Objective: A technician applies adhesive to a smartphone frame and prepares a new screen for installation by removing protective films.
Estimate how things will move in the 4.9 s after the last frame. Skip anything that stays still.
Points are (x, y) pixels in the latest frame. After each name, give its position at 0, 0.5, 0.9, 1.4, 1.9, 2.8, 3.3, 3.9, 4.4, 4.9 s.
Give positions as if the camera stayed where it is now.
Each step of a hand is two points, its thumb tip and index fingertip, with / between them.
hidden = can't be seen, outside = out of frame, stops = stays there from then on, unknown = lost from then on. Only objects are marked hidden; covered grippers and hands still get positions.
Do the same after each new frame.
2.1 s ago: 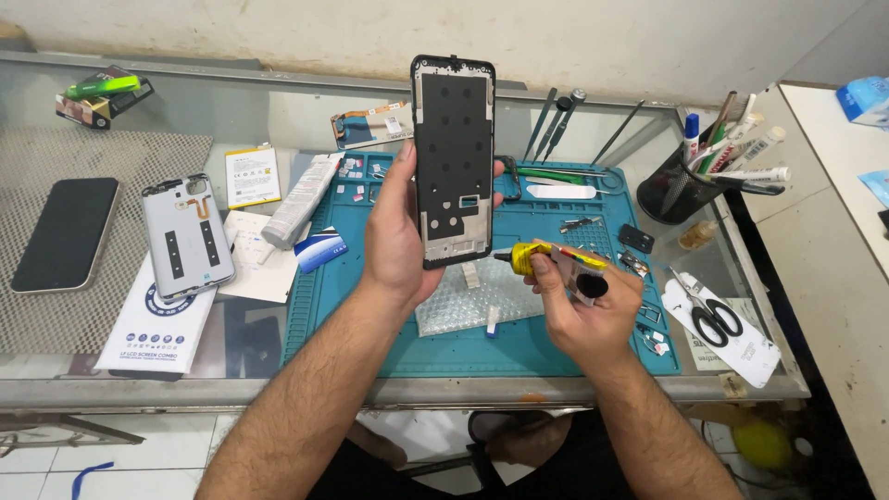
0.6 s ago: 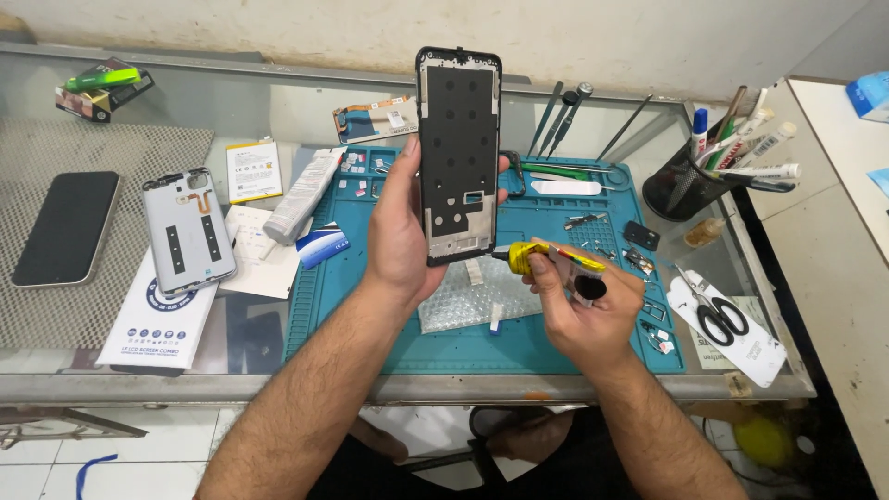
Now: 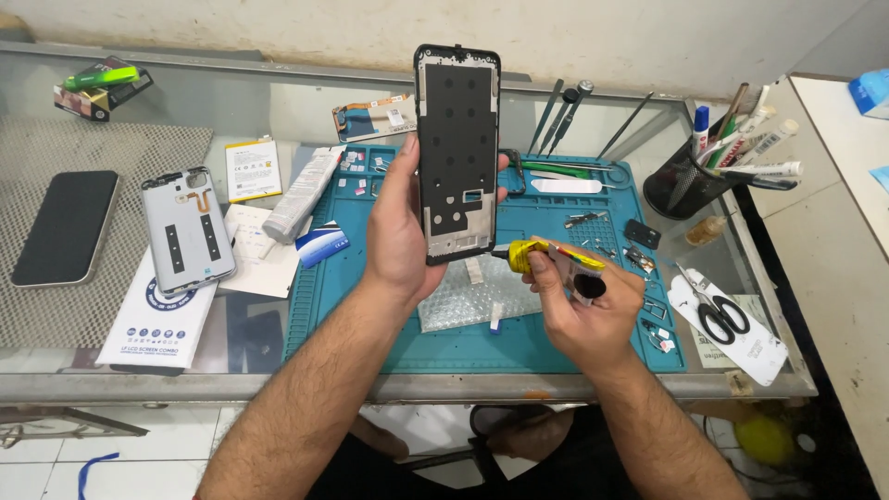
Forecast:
black smartphone mid-frame: (457, 153) (455, 152) (456, 153) (451, 163) (456, 179) (435, 181) (440, 184) stops
yellow adhesive tube: (556, 262) (562, 259) (579, 251) (597, 227) (551, 259) (576, 283) (560, 282) (557, 284) stops
left hand: (419, 146)/(467, 124) (418, 145)/(466, 124) (415, 139)/(471, 122) (410, 141)/(479, 124) (411, 159)/(486, 136) (385, 184)/(464, 144) (391, 188)/(469, 140) (397, 188)/(470, 143) stops
right hand: (533, 251)/(535, 257) (543, 247)/(543, 259) (563, 239)/(557, 256) (579, 213)/(566, 246) (527, 257)/(539, 281) (555, 269)/(540, 288) (538, 268)/(532, 281) (539, 272)/(532, 281) stops

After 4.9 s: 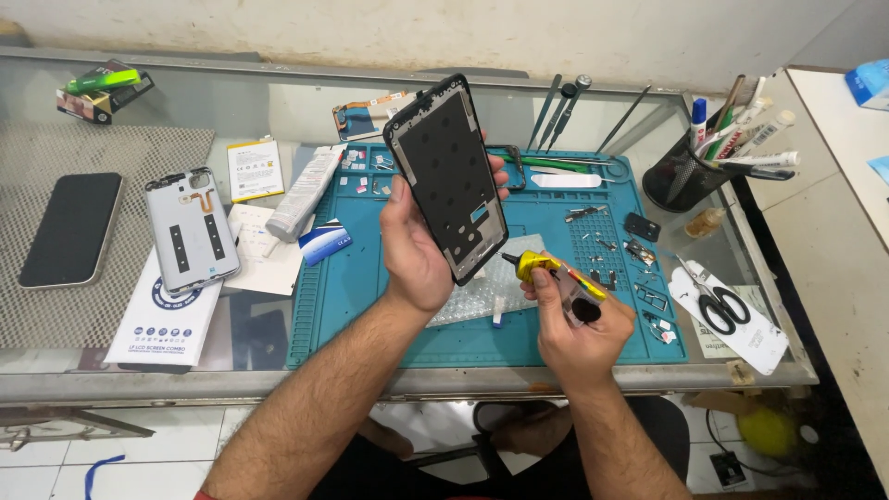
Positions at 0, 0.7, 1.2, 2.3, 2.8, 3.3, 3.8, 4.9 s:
yellow adhesive tube: (557, 278) (555, 278) (553, 280) (546, 285) (544, 286) (541, 289) (541, 289) (534, 296)
right hand: (541, 269)/(537, 271) (540, 268)/(539, 262) (538, 273)/(540, 258) (530, 278)/(534, 264) (527, 282)/(533, 266) (521, 282)/(526, 266) (521, 283)/(527, 267) (513, 288)/(517, 274)

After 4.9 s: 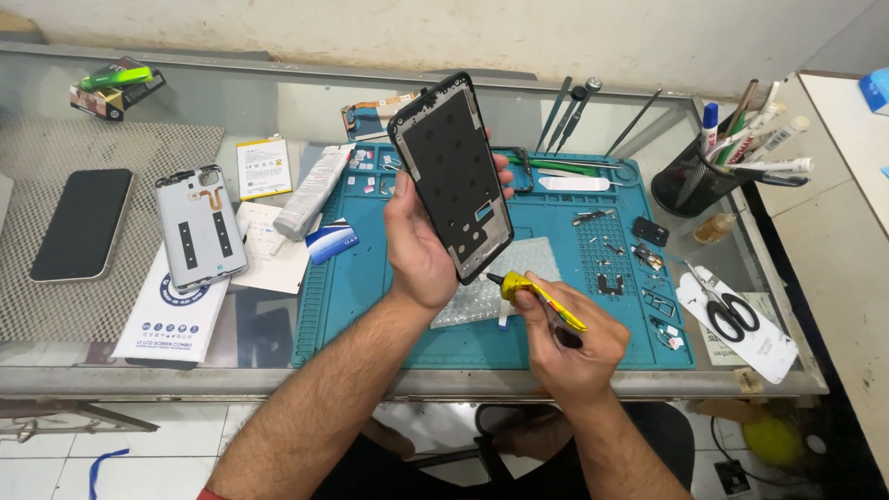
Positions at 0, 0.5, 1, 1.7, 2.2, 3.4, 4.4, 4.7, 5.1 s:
black smartphone mid-frame: (451, 176) (451, 176) (450, 176) (450, 176) (448, 175) (449, 175) (470, 189) (487, 197) (496, 205)
yellow adhesive tube: (542, 299) (538, 302) (536, 303) (529, 310) (530, 311) (543, 296) (604, 261) (604, 261) (595, 270)
left hand: (406, 177)/(475, 136) (407, 175)/(478, 131) (408, 179)/(473, 134) (400, 172)/(480, 140) (399, 172)/(480, 138) (400, 172)/(481, 138) (420, 168)/(516, 153) (438, 170)/(536, 165) (449, 176)/(541, 175)
right hand: (520, 291)/(524, 276) (517, 295)/(523, 278) (514, 297)/(519, 281) (504, 310)/(517, 287) (506, 308)/(518, 287) (519, 293)/(533, 273) (587, 261)/(583, 253) (579, 266)/(572, 262) (578, 271)/(574, 264)

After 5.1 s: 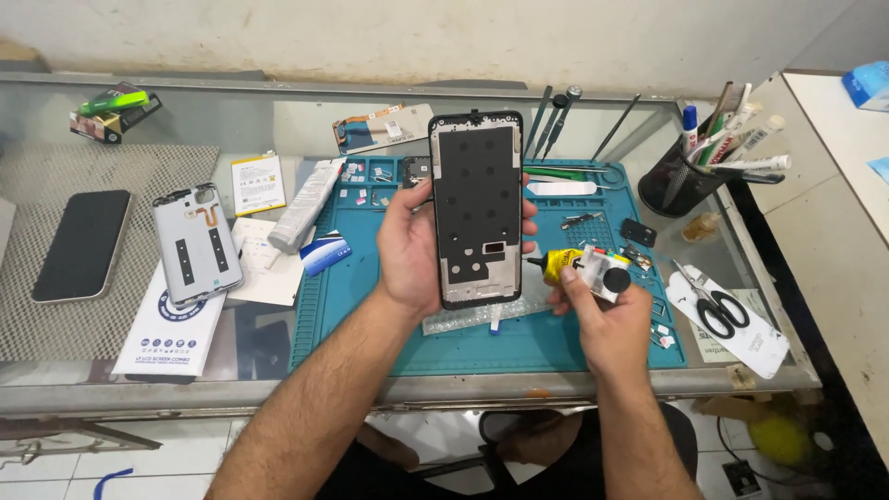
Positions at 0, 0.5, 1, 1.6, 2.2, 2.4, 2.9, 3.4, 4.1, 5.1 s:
black smartphone mid-frame: (478, 208) (453, 177) (458, 261) (459, 307) (448, 302) stops
yellow adhesive tube: (583, 269) (569, 280) (565, 276) (551, 275) (542, 286) (552, 289) stops
left hand: (431, 182)/(520, 178) (421, 141)/(480, 150) (437, 208)/(486, 238) (504, 257)/(461, 277) (478, 268)/(425, 277) (474, 258)/(428, 271) (476, 262)/(426, 275) (473, 272)/(425, 266) (470, 271)/(422, 267) (452, 258)/(417, 259)
right hand: (565, 270)/(561, 264) (556, 285)/(574, 269) (562, 281)/(572, 275) (555, 288)/(573, 275) (538, 293)/(571, 278) (568, 299)/(583, 279) (674, 240)/(667, 225) (660, 244)/(652, 226) (654, 260)/(651, 248) (635, 257)/(640, 249)

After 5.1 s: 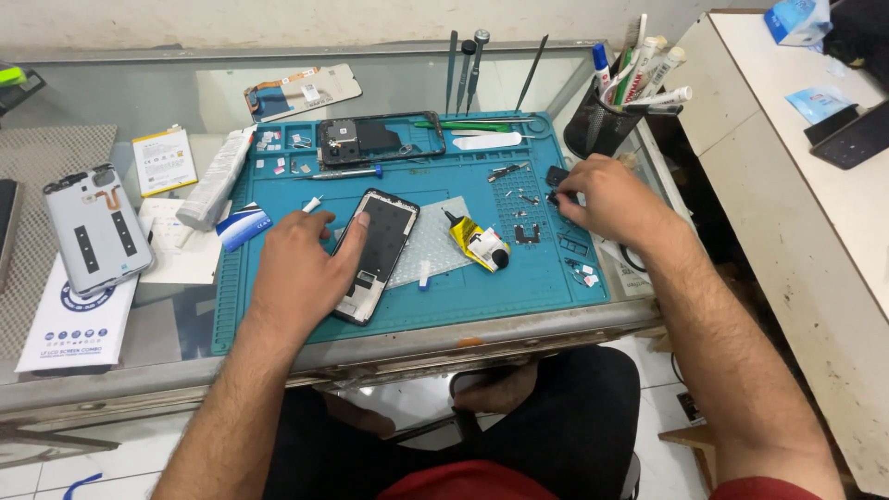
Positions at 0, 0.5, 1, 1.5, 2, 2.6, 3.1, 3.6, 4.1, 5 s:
black smartphone mid-frame: (371, 256) (365, 260) (365, 260) (365, 260) (365, 260) (365, 260) (365, 260) (365, 260) (375, 251) (373, 215)
tiny thin black strip: hidden (531, 200) (411, 177) (404, 178) (401, 172) (401, 178) (400, 178) (431, 153) (436, 150) (417, 161)
left hand: (361, 215)/(332, 222) (358, 197)/(354, 198) (393, 178)/(401, 167) (395, 176)/(403, 170) (386, 168)/(391, 163) (390, 176)/(394, 172) (388, 176)/(393, 175) (387, 195)/(342, 171) (420, 232)/(350, 204) (411, 187)/(348, 151)
right hand: (554, 201)/(559, 194) (531, 181)/(533, 173) (414, 184)/(413, 179) (412, 185)/(407, 184) (411, 178)/(403, 174) (415, 179)/(408, 181) (415, 182)/(407, 181) (442, 156)/(435, 152) (447, 156)/(441, 153) (432, 168)/(433, 165)

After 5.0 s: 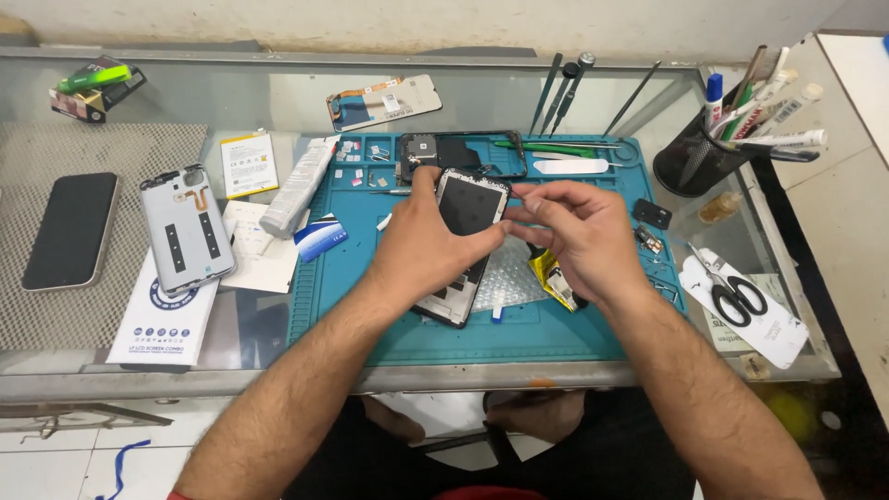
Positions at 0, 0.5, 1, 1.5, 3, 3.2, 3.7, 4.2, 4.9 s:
tiny thin black strip: (511, 194) (516, 182) (496, 151) (488, 175) (479, 186) (479, 186) (481, 186) hidden hidden
left hand: (508, 225)/(437, 177) (469, 214)/(470, 190) (466, 200)/(468, 184) (466, 205)/(469, 190) (466, 205)/(482, 192) stops
right hand: (527, 202)/(528, 200) (539, 196)/(539, 189) (507, 164)/(505, 166) (498, 177)/(494, 185) (496, 183)/(489, 193) (496, 182)/(489, 193) (500, 179)/(488, 187) (490, 185)/(494, 191) (490, 187)/(496, 194)

